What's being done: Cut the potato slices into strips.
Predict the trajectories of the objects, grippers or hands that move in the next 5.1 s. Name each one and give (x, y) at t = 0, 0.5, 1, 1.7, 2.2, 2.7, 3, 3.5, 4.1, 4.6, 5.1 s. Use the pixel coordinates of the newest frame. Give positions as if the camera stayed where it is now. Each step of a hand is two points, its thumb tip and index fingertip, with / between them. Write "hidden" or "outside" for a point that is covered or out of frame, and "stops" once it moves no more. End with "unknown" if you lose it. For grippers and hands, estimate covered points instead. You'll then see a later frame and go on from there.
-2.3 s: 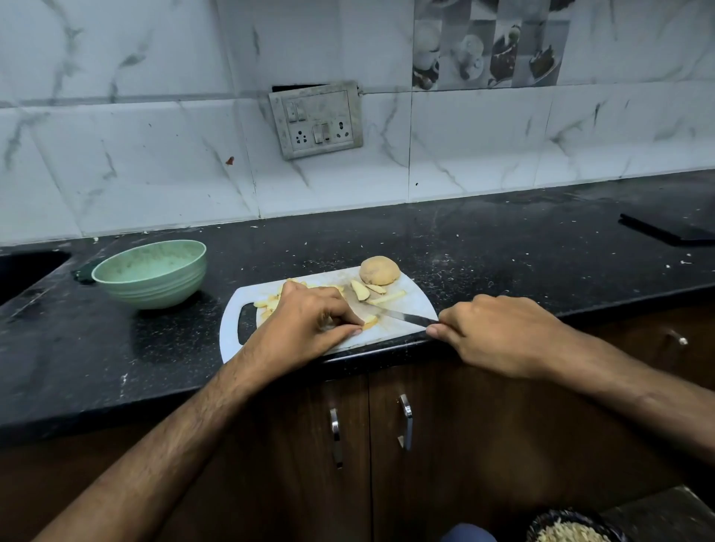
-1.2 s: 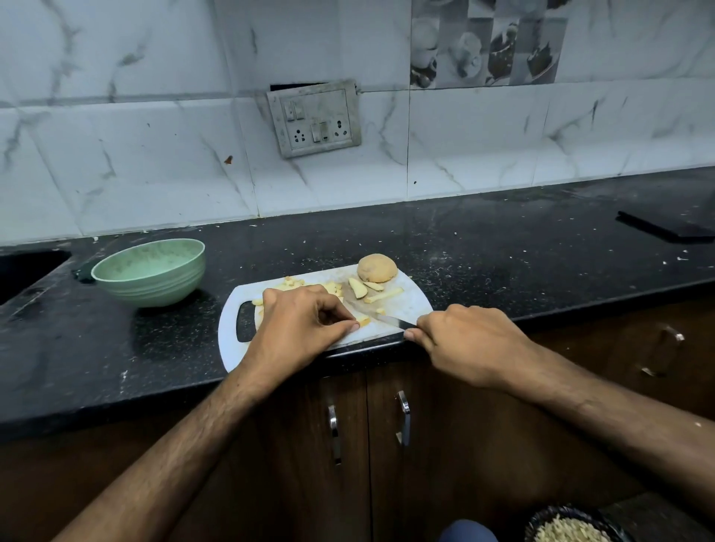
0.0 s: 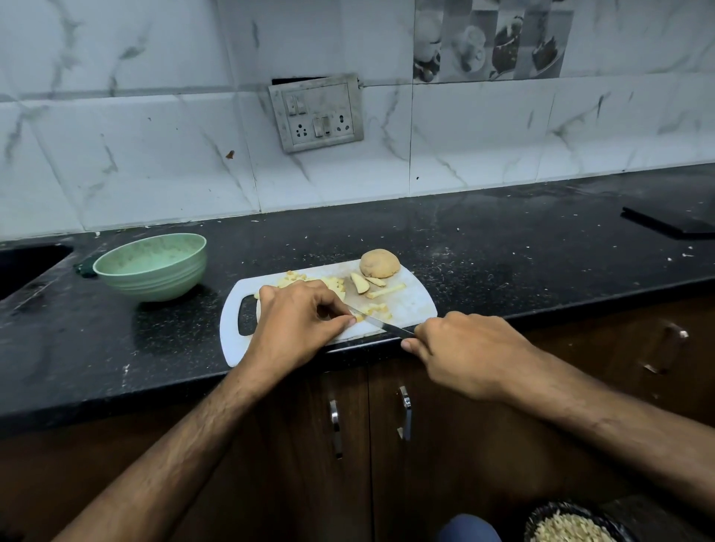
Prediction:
red-handled knife: (391, 329) (391, 326) (397, 305) (390, 332) (405, 323) (440, 268) (394, 249) (392, 260) (393, 259) (420, 290) (423, 307)
long potato strip: (385, 291) (385, 291) (385, 291) (385, 291) (385, 291) (385, 291) (385, 291) (385, 291) (384, 297) (377, 301) (375, 302)
left hand: (355, 312)/(348, 316) (354, 314)/(346, 315) (353, 315)/(341, 319) (354, 316)/(347, 318) (374, 319)/(377, 318) (369, 294)/(370, 286) (399, 312)/(394, 313) (360, 292)/(360, 291) (373, 298)/(376, 290) (366, 309)/(371, 306) (362, 311)/(371, 305)
right hand: (398, 333)/(427, 348) (397, 329)/(427, 348) (403, 307)/(434, 326) (392, 333)/(423, 347) (407, 327)/(434, 331) (457, 271)/(494, 284) (403, 260)/(425, 286) (402, 269)/(418, 279) (403, 268)/(419, 281) (432, 290)/(466, 314) (441, 312)/(457, 319)

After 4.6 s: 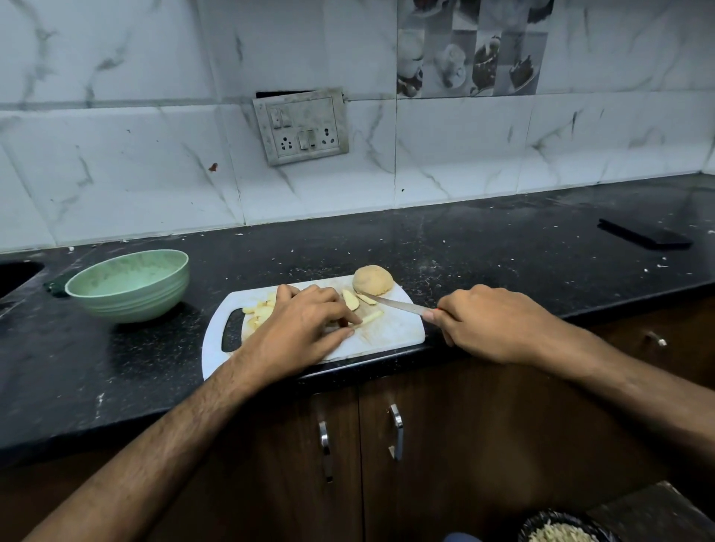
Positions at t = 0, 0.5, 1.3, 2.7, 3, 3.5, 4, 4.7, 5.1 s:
red-handled knife: (410, 307) (413, 325) (407, 331) (398, 333) (404, 327) (397, 338) (395, 338) (415, 280) (386, 266)
long potato strip: (366, 318) (364, 319) (360, 322) (356, 325) (355, 324) (353, 325) (350, 329) hidden hidden
left hand: (355, 327)/(360, 323) (351, 329)/(360, 323) (349, 329)/(357, 325) (350, 325)/(352, 321) (350, 326)/(344, 324) (350, 327)/(340, 326) (351, 326)/(342, 317) (345, 309)/(352, 310) (381, 312)/(384, 315)
right hand: (422, 308)/(456, 331) (432, 329)/(447, 335) (417, 334)/(435, 336) (412, 336)/(435, 348) (413, 328)/(438, 345) (405, 337)/(429, 348) (407, 337)/(437, 351) (430, 286)/(464, 309) (394, 276)/(404, 289)

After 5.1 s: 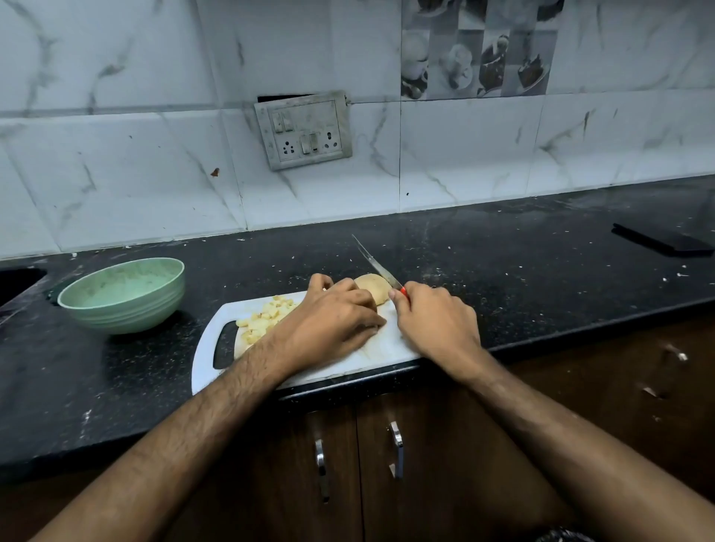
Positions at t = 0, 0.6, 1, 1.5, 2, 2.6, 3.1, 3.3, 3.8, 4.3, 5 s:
red-handled knife: (387, 276) (378, 277) (379, 277) (379, 289) (385, 333) (379, 342) (404, 362) (414, 360) (395, 322) (393, 341) (386, 345)
wide potato slice: (348, 311) (348, 311) (353, 306) (361, 339) (366, 341) (366, 342) (365, 341) (366, 340) hidden hidden hidden
left hand: (380, 325)/(384, 327) (335, 312)/(334, 311) (360, 313)/(358, 298) (348, 334)/(350, 327) (365, 343)/(356, 340) (365, 343)/(353, 342) (362, 340)/(351, 339) (360, 340)/(349, 336) (351, 335)/(348, 331) (342, 340)/(343, 338) (341, 340)/(342, 340)
right hand: (394, 287)/(405, 300) (392, 292)/(404, 300) (392, 292)/(404, 301) (390, 297)/(407, 318) (393, 335)/(418, 352) (391, 350)/(399, 356) (418, 371)/(444, 386) (430, 363)/(459, 376) (410, 325)/(428, 336) (410, 345)/(436, 362) (400, 349)/(423, 362)

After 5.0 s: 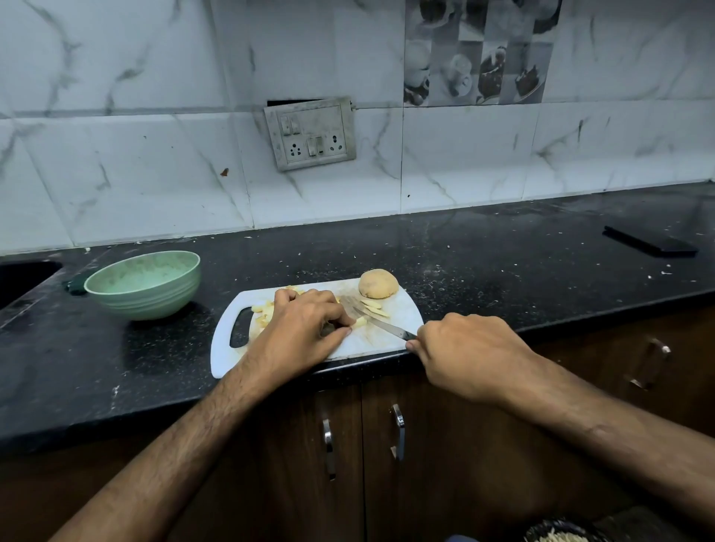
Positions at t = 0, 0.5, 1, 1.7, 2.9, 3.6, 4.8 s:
red-handled knife: (391, 329) (388, 329) (384, 333) (381, 338) (365, 348) (392, 276) (383, 275)
short potato strip: (359, 322) (357, 323) (354, 324) (349, 326) (337, 331) hidden hidden
left hand: (348, 327)/(349, 326) (349, 327)/(351, 323) (347, 327)/(348, 323) (343, 330)/(345, 328) (335, 330)/(332, 306) (366, 320)/(369, 308) (334, 296)/(341, 287)
right hand: (404, 332)/(424, 345) (402, 331)/(426, 346) (400, 339)/(414, 348) (390, 340)/(408, 349) (374, 357)/(396, 368) (400, 288)/(415, 310) (394, 286)/(405, 305)

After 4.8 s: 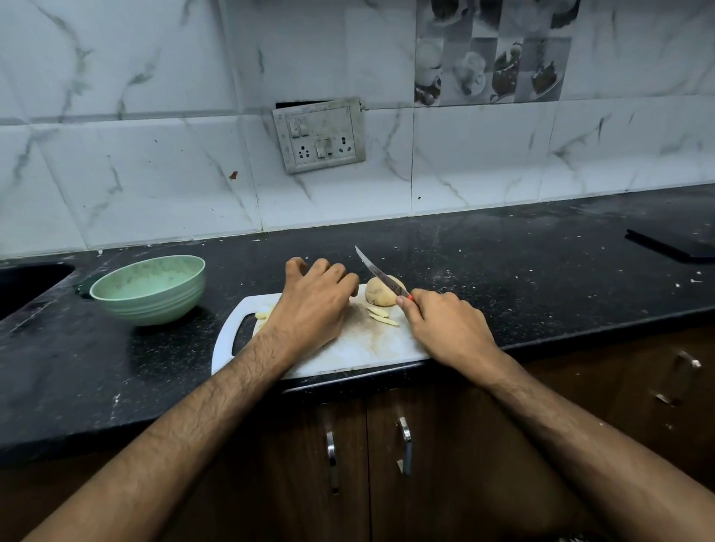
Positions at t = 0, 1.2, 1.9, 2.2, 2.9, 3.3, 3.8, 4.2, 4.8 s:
red-handled knife: (390, 283) (394, 332) (388, 341) (389, 339) (385, 351) (418, 289) (395, 280) stops
pair of thin potato strips: (384, 321) (360, 329) (353, 331) (353, 330) (345, 331) hidden hidden hidden hidden
small potato slice: (379, 312) (379, 312) (379, 312) (379, 312) (379, 312) (379, 312) (379, 312) (379, 312) (387, 324)
left hand: (339, 303)/(347, 294) (350, 327)/(360, 319) (348, 330)/(352, 329) (348, 329)/(351, 322) (339, 325)/(338, 311) (352, 312)/(359, 311) (355, 310)/(343, 315) (367, 305)/(366, 298) (385, 316)/(384, 316)
right hand: (401, 294)/(412, 314) (408, 337)/(429, 352) (396, 342)/(418, 355) (398, 340)/(418, 351) (396, 357)/(418, 366) (431, 297)/(458, 322) (407, 292)/(419, 312) stops

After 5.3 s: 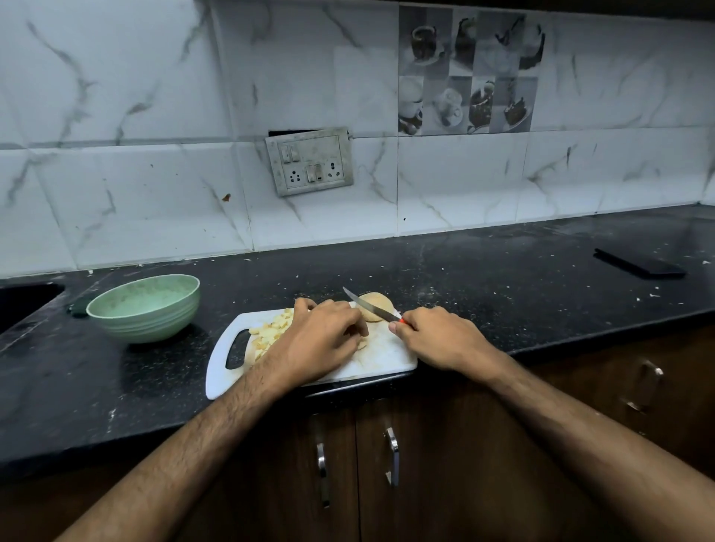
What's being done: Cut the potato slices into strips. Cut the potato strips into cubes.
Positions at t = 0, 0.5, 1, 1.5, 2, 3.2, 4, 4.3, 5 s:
red-handled knife: (380, 312) (396, 331) (393, 347) (394, 356) (395, 340) (381, 357) (412, 316) (388, 298) (380, 293)
left hand: (359, 330)/(363, 331) (366, 336)/(354, 335) (360, 337)/(356, 337) (360, 340)/(354, 342) (356, 336)/(356, 333) (344, 340)/(333, 326) (344, 329)/(347, 326) (368, 336)/(360, 332) (315, 310)/(331, 311)
right hand: (391, 320)/(409, 339) (408, 336)/(426, 351) (407, 351)/(424, 364) (407, 363)/(417, 363) (405, 344)/(424, 355) (390, 359)/(409, 366) (420, 321)/(450, 340) (395, 307)/(414, 330) (388, 304)/(408, 329)

